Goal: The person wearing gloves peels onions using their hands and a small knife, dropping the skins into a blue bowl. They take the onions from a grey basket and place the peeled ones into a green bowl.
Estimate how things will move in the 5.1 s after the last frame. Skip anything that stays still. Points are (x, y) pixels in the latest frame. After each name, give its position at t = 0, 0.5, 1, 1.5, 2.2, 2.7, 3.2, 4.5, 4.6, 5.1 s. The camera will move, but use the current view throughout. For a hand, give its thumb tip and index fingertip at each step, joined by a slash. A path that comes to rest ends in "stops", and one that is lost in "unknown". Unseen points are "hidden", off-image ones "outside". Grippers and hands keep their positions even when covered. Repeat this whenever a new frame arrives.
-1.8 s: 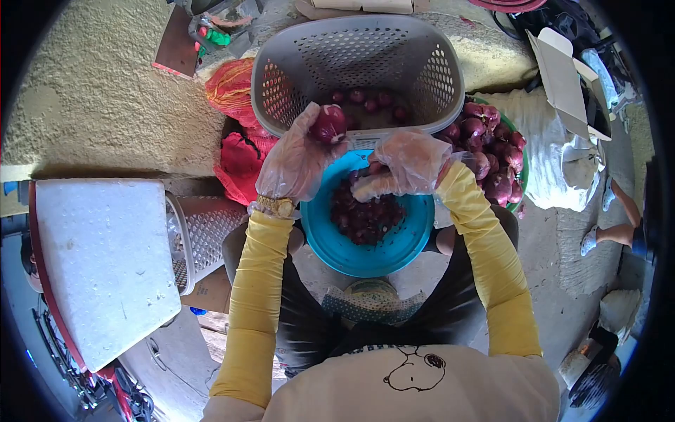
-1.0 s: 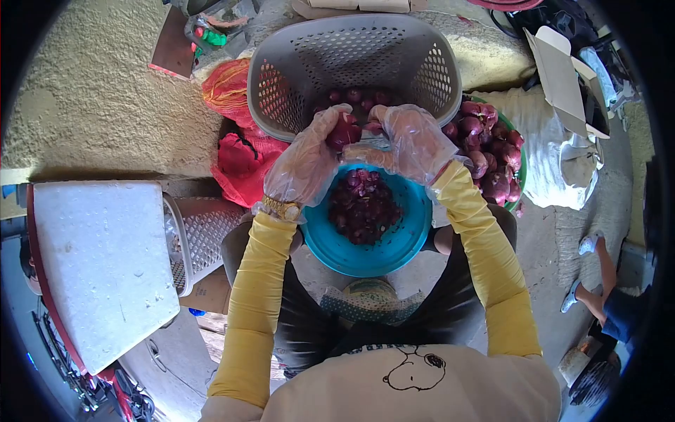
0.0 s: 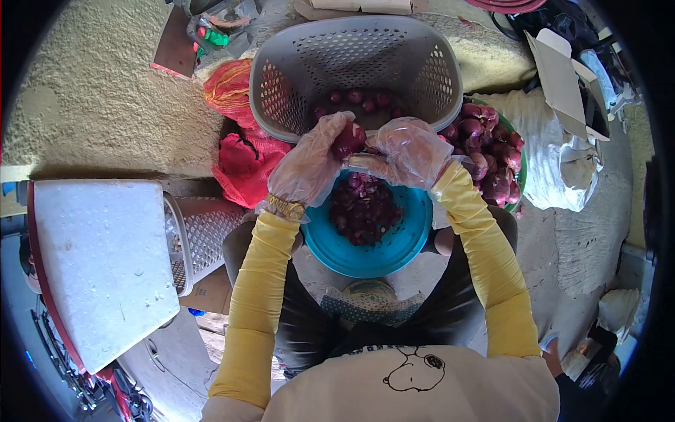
peeled dark red onion: (348, 140) (351, 145) (330, 123) (338, 133) (337, 132) (334, 126) (322, 125) hidden hidden hidden
pink utility knife: (378, 149) (380, 152) (399, 167) (379, 139) (377, 149) (386, 168) (393, 158) hidden hidden (520, 124)
left hand: (333, 119)/(352, 118) (345, 146)/(346, 125) (301, 106)/(331, 109) (320, 110)/(345, 114) (318, 108)/(345, 115) (318, 109)/(331, 107) (316, 113)/(320, 103) (321, 107)/(344, 113) (308, 104)/(330, 104) (317, 104)/(337, 102)
right hand: (356, 169)/(378, 152) (355, 178)/(378, 162) (356, 204)/(385, 190) (349, 171)/(377, 137) (350, 171)/(375, 152) (368, 189)/(387, 171) (362, 172)/(383, 165) (392, 202)/(398, 188) (399, 199)/(403, 190) (498, 128)/(507, 116)

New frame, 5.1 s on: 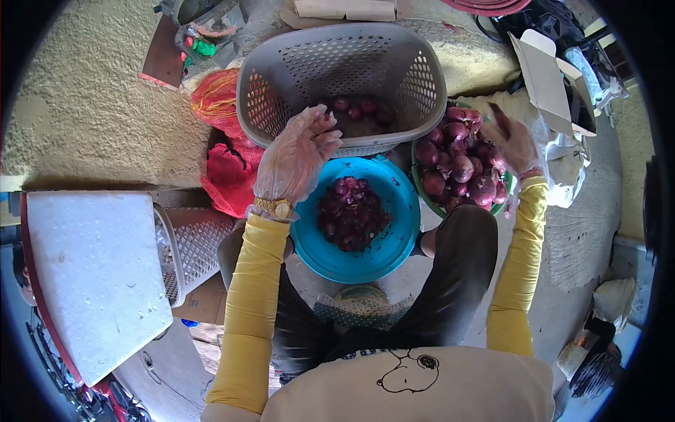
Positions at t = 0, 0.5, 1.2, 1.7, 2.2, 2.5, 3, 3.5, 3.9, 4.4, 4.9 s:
large onion with pinkish skin: hidden (495, 157) (397, 161) (363, 152) (346, 150) (335, 146) (334, 155) (339, 162) (332, 155) (295, 131) (280, 130)
pink utility knife: (504, 126) (483, 144) (431, 186) (402, 175) (402, 164) (399, 170) (403, 151) (387, 153) (386, 159) (370, 190) (376, 182)
left hand: (302, 114)/(321, 111) (309, 116)/(326, 113) (372, 159)/(382, 127) (361, 176)/(355, 130) (364, 176)/(351, 126) (341, 162)/(339, 118) (346, 185)/(339, 124) (357, 195)/(352, 138) (339, 173)/(339, 128) (282, 134)/(293, 104) (247, 123)/(276, 107)
right hand: (482, 130)/(491, 118) (485, 153)/(510, 154) (416, 145)/(406, 156) (382, 131)/(372, 151) (383, 128)/(380, 145) (394, 131)/(385, 140) (382, 143)/(374, 137) (363, 156)/(359, 156) (364, 166)/(367, 174) (366, 169)/(358, 186) (364, 183)/(364, 179)

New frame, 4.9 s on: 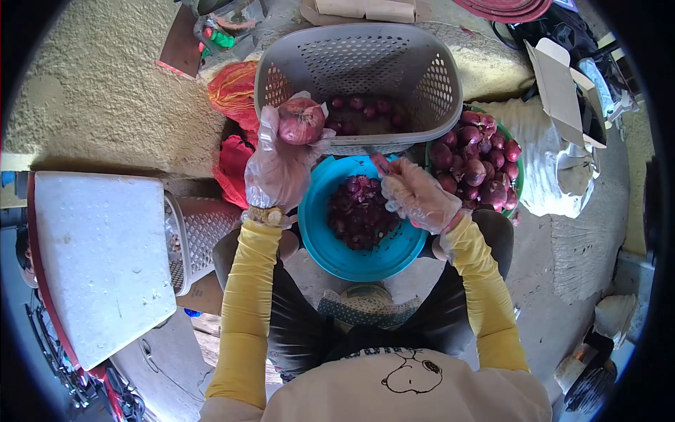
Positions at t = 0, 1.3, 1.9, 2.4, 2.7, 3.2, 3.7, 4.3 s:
large onion with pinkish skin: (301, 121) (318, 135) (332, 134) (351, 147) (352, 150) (355, 154) (356, 157) (350, 147)
pink utility knife: (391, 179) (386, 140) (400, 138) (388, 141) (385, 144) (386, 147) (387, 151) (385, 144)
left hand: (268, 112)/(297, 99) (296, 106)/(323, 110) (308, 100)/(341, 112) (337, 111)/(365, 127) (345, 125)/(358, 127) (339, 115)/(362, 141) (346, 122)/(366, 145) (357, 148)/(347, 124)
right hand: (380, 179)/(379, 176) (400, 152)/(383, 132) (383, 149)/(386, 140) (365, 175)/(380, 134) (362, 176)/(377, 135) (361, 181)/(388, 144) (365, 183)/(386, 149) (356, 170)/(381, 143)

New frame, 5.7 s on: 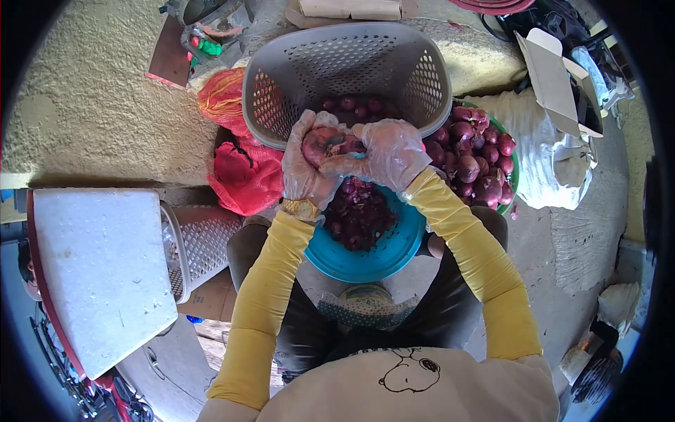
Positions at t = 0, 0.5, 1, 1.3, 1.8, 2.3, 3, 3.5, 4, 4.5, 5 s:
pink utility knife: (363, 143) (367, 144) (359, 146) (363, 145) (360, 143) (351, 149) (349, 149) (348, 147) (351, 146) (350, 140) (347, 143)
left hand: (301, 118)/(322, 122) (324, 124)/(337, 123) (297, 116)/(315, 121) (313, 119)/(333, 126) (312, 119)/(329, 118) (300, 122)/(313, 120) (290, 118)/(307, 117) (303, 130)/(307, 114) (300, 115)/(317, 117) (292, 111)/(311, 114) (287, 115)/(305, 115)
right hand: (328, 172)/(356, 144) (343, 175)/(351, 134) (324, 171)/(350, 146) (334, 177)/(357, 143) (334, 171)/(355, 140) (318, 171)/(348, 151) (314, 167)/(336, 152) (314, 171)/(341, 146) (318, 168)/(349, 146) (316, 154)/(334, 150) (311, 161)/(337, 152)

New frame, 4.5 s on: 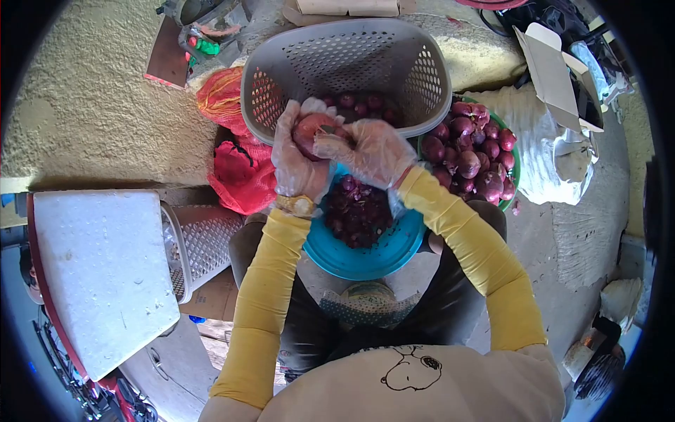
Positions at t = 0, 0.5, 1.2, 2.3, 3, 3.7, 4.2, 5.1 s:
left hand: (291, 108)/(310, 111) (285, 112)/(304, 112) (285, 116)/(303, 117) (291, 109)/(309, 112) (294, 111)/(308, 112) (304, 111)/(315, 106) (297, 110)/(307, 107) (305, 104)/(327, 99)
right hand: (316, 151)/(333, 147) (310, 158)/(336, 149) (308, 161)/(336, 153) (315, 158)/(340, 143) (314, 158)/(341, 147) (318, 166)/(345, 141) (315, 160)/(342, 143) (321, 142)/(338, 141)

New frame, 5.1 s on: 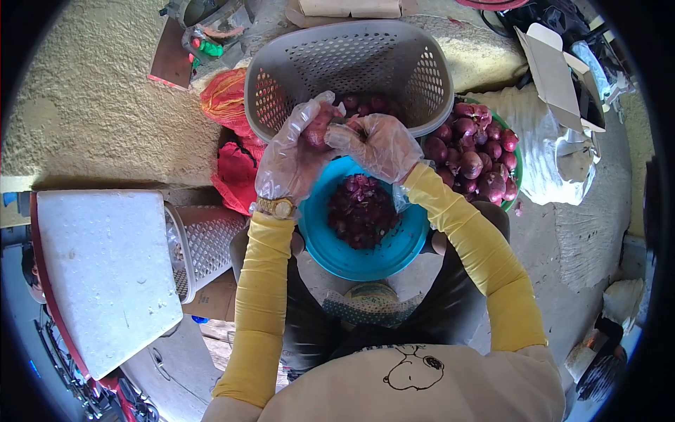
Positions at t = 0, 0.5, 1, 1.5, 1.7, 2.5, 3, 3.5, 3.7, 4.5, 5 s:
large onion with pinkish skin: (321, 127) (330, 139) (329, 136) (329, 135) (330, 135) (331, 135) (331, 134) (325, 138) (324, 140) (336, 125) (332, 120)
left hand: (309, 105)/(330, 100) (317, 115)/(331, 116) (311, 111)/(327, 113) (311, 110)/(329, 112) (313, 110)/(330, 112) (314, 110)/(334, 113) (315, 109)/(331, 110) (306, 106)/(327, 110) (313, 113)/(326, 115) (336, 128)/(344, 97) (354, 146)/(337, 93)
right hand: (324, 143)/(341, 142) (335, 168)/(365, 131) (330, 162)/(366, 131) (332, 160)/(363, 131) (332, 159)/(362, 132) (334, 160)/(362, 134) (336, 157)/(362, 131) (334, 152)/(353, 139) (331, 159)/(355, 138) (350, 123)/(350, 139) (341, 121)/(350, 149)

